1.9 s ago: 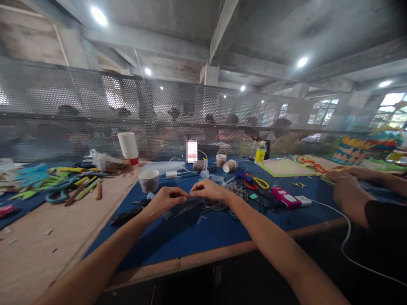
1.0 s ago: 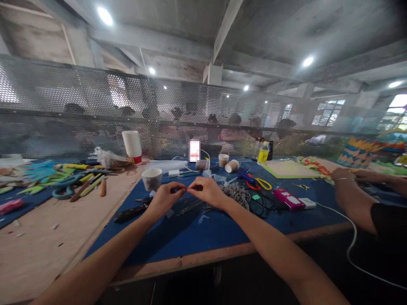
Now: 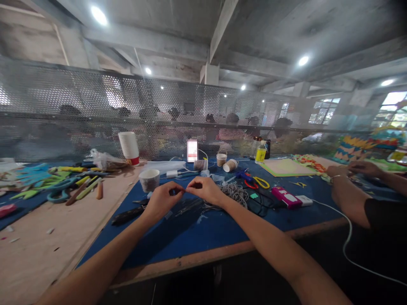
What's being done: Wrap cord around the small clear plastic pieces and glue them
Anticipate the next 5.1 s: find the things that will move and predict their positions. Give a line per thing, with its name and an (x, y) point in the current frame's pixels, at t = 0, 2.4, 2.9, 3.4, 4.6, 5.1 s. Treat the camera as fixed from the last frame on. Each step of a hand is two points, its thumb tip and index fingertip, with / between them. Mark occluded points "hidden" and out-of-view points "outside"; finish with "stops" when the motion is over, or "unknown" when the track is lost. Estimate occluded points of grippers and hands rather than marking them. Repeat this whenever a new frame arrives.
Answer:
thin grey cord: (186, 191) (192, 164) (183, 173) (185, 181) (184, 186) (187, 186)
right hand: (187, 190)/(187, 189) (226, 153)/(225, 155) (196, 173)/(192, 169) (189, 181)/(188, 183) (186, 187)/(185, 188) (188, 185)/(188, 186)

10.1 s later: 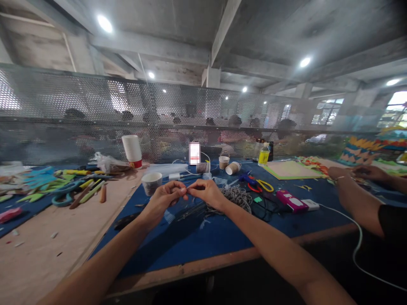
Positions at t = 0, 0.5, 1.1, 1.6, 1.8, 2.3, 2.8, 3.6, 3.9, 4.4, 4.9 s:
thin grey cord: (187, 190) (190, 197) (190, 198) (188, 196) (189, 195) (186, 193) (186, 187) (187, 187) (187, 186) (189, 184) (191, 187)
left hand: (187, 189)/(186, 190) (191, 198)/(188, 201) (189, 198)/(188, 202) (189, 196)/(187, 199) (190, 198)/(188, 198) (188, 192)/(186, 196) (186, 188)/(186, 193) (187, 189)/(188, 196) (188, 188)/(190, 195) (190, 189)/(190, 194) (193, 193)/(191, 197)
right hand: (188, 191)/(186, 192) (191, 196)/(191, 196) (191, 198)/(191, 198) (189, 195)/(190, 193) (190, 194)/(191, 193) (188, 194)/(190, 194) (189, 187)/(189, 189) (189, 186)/(187, 185) (190, 185)/(188, 185) (192, 180)/(190, 181) (192, 180)/(192, 181)

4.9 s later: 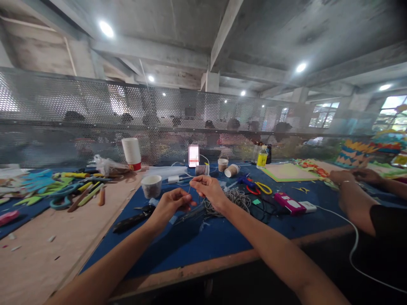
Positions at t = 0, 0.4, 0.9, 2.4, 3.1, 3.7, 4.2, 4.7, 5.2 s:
right hand: (192, 182)/(192, 183) (193, 181)/(191, 184) (192, 183)/(192, 187) stops

